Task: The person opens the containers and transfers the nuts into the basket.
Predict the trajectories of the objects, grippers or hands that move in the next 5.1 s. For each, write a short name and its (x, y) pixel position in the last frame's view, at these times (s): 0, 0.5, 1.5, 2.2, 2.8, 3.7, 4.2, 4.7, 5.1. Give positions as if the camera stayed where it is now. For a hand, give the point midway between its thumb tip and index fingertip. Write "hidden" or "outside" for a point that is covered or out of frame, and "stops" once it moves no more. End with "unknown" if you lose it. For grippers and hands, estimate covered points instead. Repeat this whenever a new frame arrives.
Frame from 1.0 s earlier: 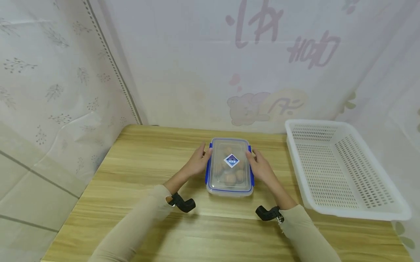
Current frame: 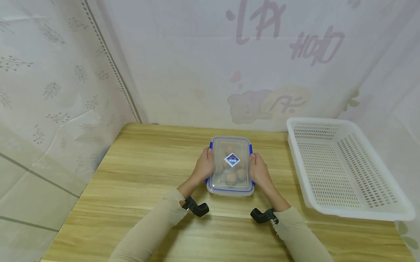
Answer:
clear plastic lid with blue rim: (231, 164) (231, 164) (231, 164) (231, 164) (232, 164) (231, 164) (232, 162) (233, 156) (231, 145)
left hand: (206, 148) (206, 148) (204, 158) (202, 149) (208, 157) (208, 155) (208, 154) (209, 145) (204, 136)
right hand: (246, 157) (250, 158) (240, 153) (242, 155) (244, 162) (243, 161) (244, 162) (247, 152) (251, 142)

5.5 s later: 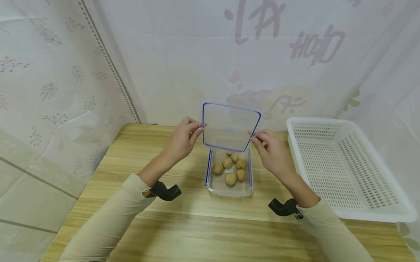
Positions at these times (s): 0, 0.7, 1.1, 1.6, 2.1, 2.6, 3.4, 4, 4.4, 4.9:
clear plastic lid with blue rim: (230, 127) (206, 139) (183, 144) (168, 154) (166, 164) stops
left hand: (198, 132) (179, 124) (159, 131) (147, 144) (144, 154) (145, 156) (141, 153) (152, 144) (178, 147) (199, 158)
right hand: (247, 140) (225, 130) (202, 135) (186, 154) (183, 164) (184, 164) (179, 159) (196, 142) (216, 139) (224, 145)

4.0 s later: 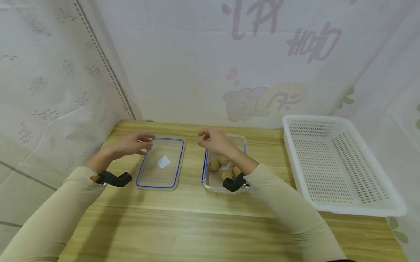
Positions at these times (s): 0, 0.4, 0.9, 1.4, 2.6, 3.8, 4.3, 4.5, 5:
walnut: (225, 147) (225, 147) (225, 147) (223, 147) (217, 148) (244, 131) (285, 124) (295, 122) (301, 133)
left hand: (147, 141) (174, 144) (195, 155) (201, 160) stops
right hand: (192, 139) (212, 136) (220, 142) (218, 146) (210, 149) (238, 131) (280, 122) (289, 121) (297, 133)

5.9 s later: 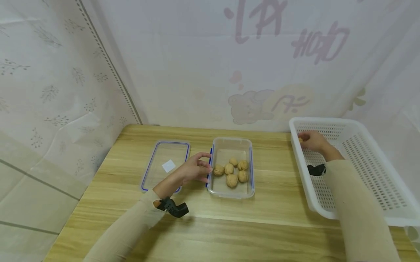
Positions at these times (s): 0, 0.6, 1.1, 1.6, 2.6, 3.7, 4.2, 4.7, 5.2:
right hand: (295, 141) (294, 139) (301, 129) (294, 126) (250, 138) (214, 161) (212, 166) (213, 171) (213, 172)

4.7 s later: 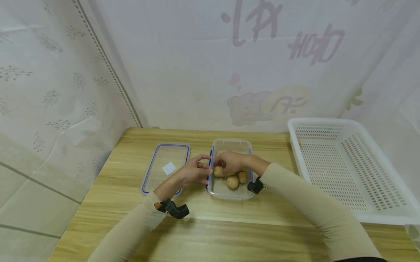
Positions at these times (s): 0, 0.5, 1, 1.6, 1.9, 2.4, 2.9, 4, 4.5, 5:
walnut: (219, 171) (218, 172) (220, 169) (222, 164) (223, 159) (231, 149) (247, 137) (300, 125) (309, 128) (312, 137)
right hand: (213, 172) (213, 173) (212, 169) (215, 165) (216, 162) (222, 152) (239, 139) (295, 123) (306, 127) (307, 136)

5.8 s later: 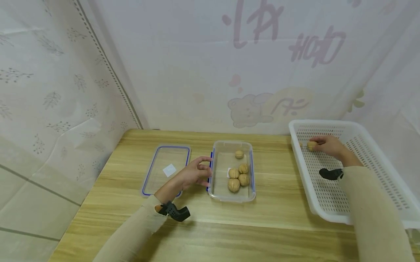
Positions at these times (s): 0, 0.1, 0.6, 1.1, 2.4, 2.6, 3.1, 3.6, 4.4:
right hand: (308, 144) (308, 144) (305, 143) (307, 142) (314, 134) (309, 135) (292, 135) (272, 139) (235, 151)

